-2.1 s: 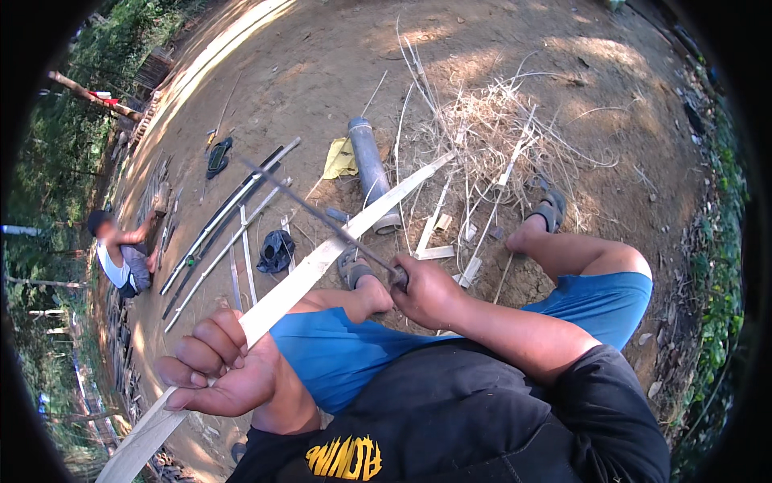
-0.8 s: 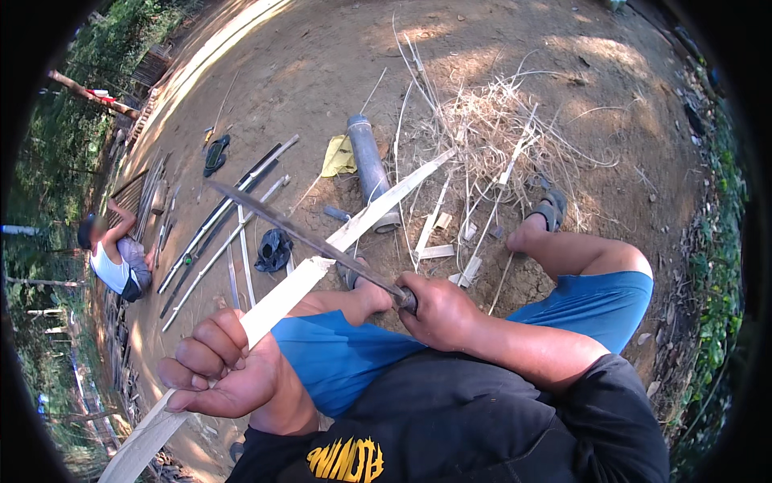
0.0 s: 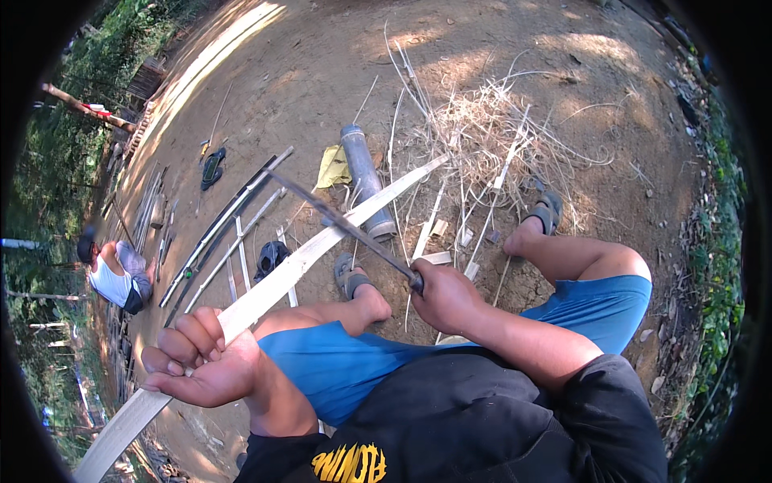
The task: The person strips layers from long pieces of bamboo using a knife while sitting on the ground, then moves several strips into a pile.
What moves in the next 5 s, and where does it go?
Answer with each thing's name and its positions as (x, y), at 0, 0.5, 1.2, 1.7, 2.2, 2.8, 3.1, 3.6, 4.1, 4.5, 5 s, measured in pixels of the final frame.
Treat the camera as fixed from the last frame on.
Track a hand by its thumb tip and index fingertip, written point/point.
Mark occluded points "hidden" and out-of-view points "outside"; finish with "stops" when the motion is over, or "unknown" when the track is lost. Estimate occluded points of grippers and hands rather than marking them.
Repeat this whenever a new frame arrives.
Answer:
long pale bamboo strip: (299, 260) (287, 257) (269, 254) (262, 242) (250, 240) (239, 227) (232, 231) (219, 234) (196, 238) (193, 229) (201, 219)
machete knife: (347, 227) (317, 240) (307, 231) (356, 201) (416, 179) (371, 192) (335, 210) (444, 167) (442, 169) (445, 169) (461, 169)
left hand: (140, 380)/(178, 367) (131, 362)/(166, 353) (121, 344)/(150, 339) (114, 321)/(144, 318) (106, 298)/(133, 302) (96, 263)/(122, 274) (94, 262)/(118, 274) (91, 255)/(113, 269) (83, 244)/(99, 256) (89, 231)/(99, 247) (90, 225)/(102, 241)
right hand: (415, 290)/(416, 277) (404, 281)/(404, 268) (394, 265)/(393, 253) (413, 250)/(415, 239) (441, 223)/(442, 220) (426, 224)/(425, 217) (410, 230)/(408, 223) (470, 192)/(468, 189) (468, 202)/(466, 200) (467, 204)/(468, 202) (480, 209)/(481, 211)

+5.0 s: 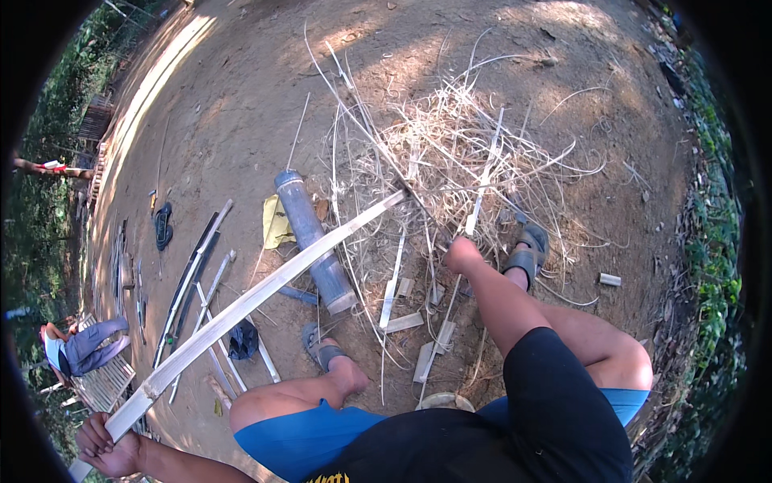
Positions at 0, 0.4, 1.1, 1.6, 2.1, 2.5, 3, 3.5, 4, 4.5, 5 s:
long pale bamboo strip: (151, 390) (163, 396) (185, 420) (177, 421) (159, 410) (148, 402) (144, 398) (146, 400) (145, 394) (151, 394) (177, 412)
machete knife: (422, 208) (380, 234) (344, 267) (351, 250) (397, 233) (413, 218) (395, 232) (395, 228) (414, 210) (427, 209) (445, 238)
left hand: (82, 452)/(96, 456) (96, 473)/(109, 470) outside unknown
right hand: (450, 256)/(452, 256) (403, 283)/(407, 275) (397, 317)/(399, 307) (401, 303)/(402, 292) (427, 277)/(428, 269) (436, 266)/(437, 256) (427, 266)/(427, 256) (428, 264)/(428, 255) (443, 251)/(444, 246) (452, 256)/(453, 253) (433, 279)/(438, 282)

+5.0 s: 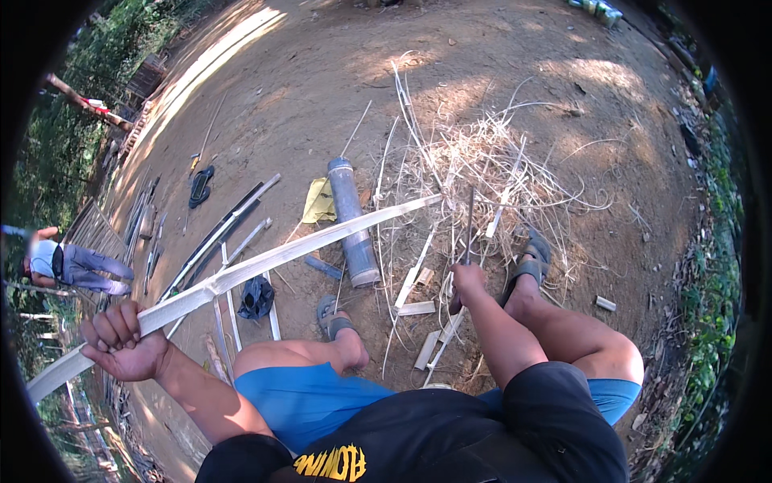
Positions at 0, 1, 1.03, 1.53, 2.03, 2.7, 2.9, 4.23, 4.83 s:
long pale bamboo strip: (215, 286) (265, 397) (266, 398) (276, 398) (292, 409) (281, 377) (267, 367) (211, 318) (192, 319)
machete knife: (469, 235) (285, 338) (286, 337) (312, 334) (364, 312) (393, 289) (335, 283) (398, 229) (362, 240)
left hand: (83, 351)/(106, 349) outside/(205, 465) outside/(206, 466) outside/(213, 472) outside outside/(201, 459) (159, 480)/(184, 454) (93, 388)/(121, 375) (85, 378)/(113, 364)
right hand: (453, 269)/(457, 274) (373, 395)/(372, 378) (375, 396)/(373, 380) (397, 399)/(398, 387) (419, 376)/(419, 362) (431, 336)/(433, 326) (404, 343)/(404, 329) (429, 278)/(429, 269) (425, 278)/(426, 272)

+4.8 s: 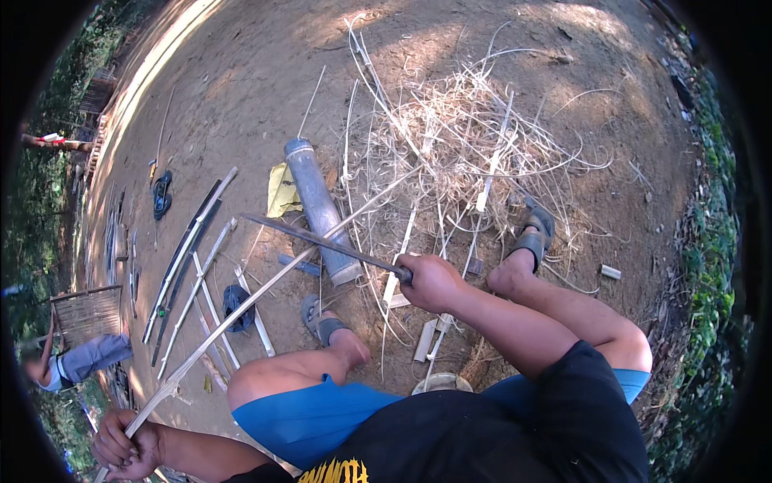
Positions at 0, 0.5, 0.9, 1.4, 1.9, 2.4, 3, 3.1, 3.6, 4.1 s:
long pale bamboo strip: (170, 385) (168, 384) (166, 382) (160, 373) (153, 364) (157, 349) (196, 374) (200, 379) (185, 381) (150, 367)
machete knife: (330, 245) (373, 213) (361, 220) (419, 189) (439, 191) (428, 197) (283, 287) (338, 244) (388, 223) (396, 191)
left hand: (107, 482)/(121, 464) (101, 471)/(118, 464) (98, 473)/(116, 459) (89, 456)/(106, 443) (84, 442)/(99, 430) (88, 438)/(95, 418) outside/(132, 464) outside/(139, 471) outside/(133, 469) (92, 459)/(97, 437)
right hand: (411, 280)/(412, 271) (420, 264)/(419, 254) (423, 262)/(425, 252) (451, 237)/(451, 227) (468, 233)/(466, 227) (436, 242)/(439, 235) (366, 329)/(363, 313) (400, 300)/(399, 286) (423, 272)/(421, 261) (433, 238)/(433, 231)

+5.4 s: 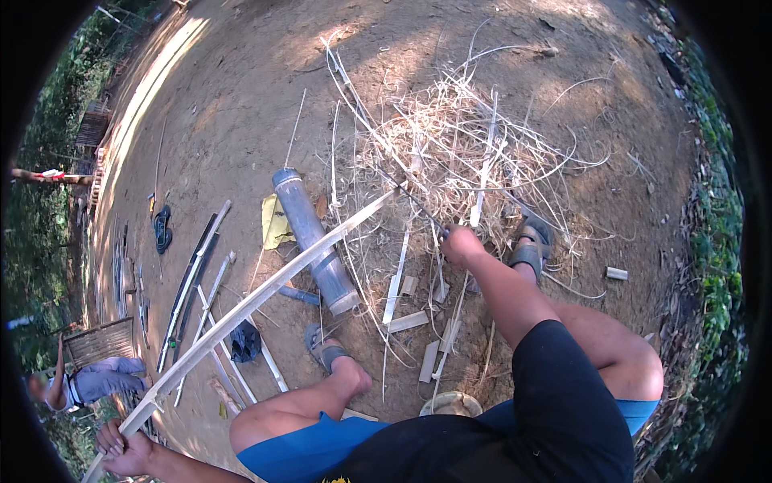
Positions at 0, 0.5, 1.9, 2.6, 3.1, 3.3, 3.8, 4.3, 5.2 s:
long pale bamboo strip: (154, 396) (153, 394) (161, 400) (196, 436) outside outside outside outside outside
machete knife: (416, 203) (419, 202) (430, 202) (328, 273) (261, 399) (273, 391) (287, 392) (297, 377) (324, 346)
left hand: (101, 465)/(107, 448) (100, 463)/(106, 445) (111, 471)/(111, 450) outside outside outside outside outside outside
right hand: (447, 245)/(445, 234) (447, 249)/(445, 238) (455, 247)/(458, 245) (367, 349)/(373, 333) (350, 438)/(345, 417) (361, 436)/(358, 418) (370, 441)/(368, 427) (371, 430)/(369, 417) (383, 400)/(382, 383)

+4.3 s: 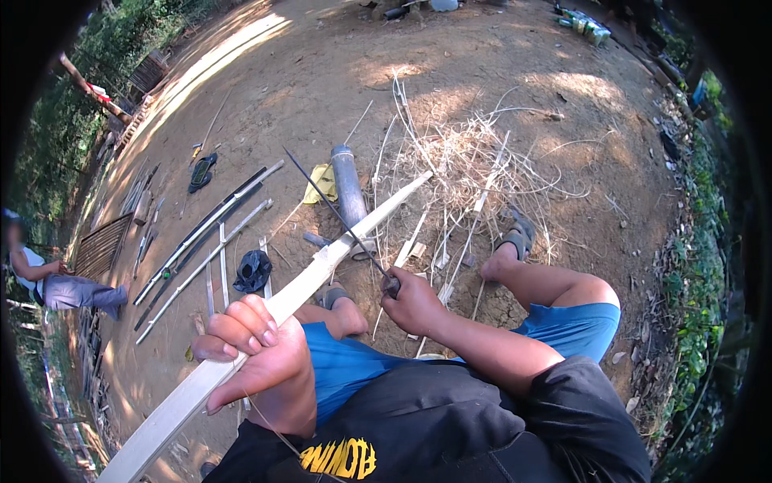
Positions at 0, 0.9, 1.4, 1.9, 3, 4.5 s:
long pale bamboo strip: (326, 260) (320, 254) (298, 254) (290, 245) (242, 237) (319, 199)
machete knife: (345, 225) (368, 217) (295, 247) (375, 203) (395, 186) (408, 180)
left hand: (213, 417)/(231, 350) (190, 403)/(217, 340) (172, 387)/(197, 331) (155, 365)/(184, 311) (112, 291)/(147, 266) (362, 323)/(359, 325)
right hand: (384, 297)/(385, 284) (397, 279)/(400, 267) (378, 288)/(378, 276) (411, 252)/(412, 244) (422, 224)/(422, 221) (438, 217)/(434, 213)

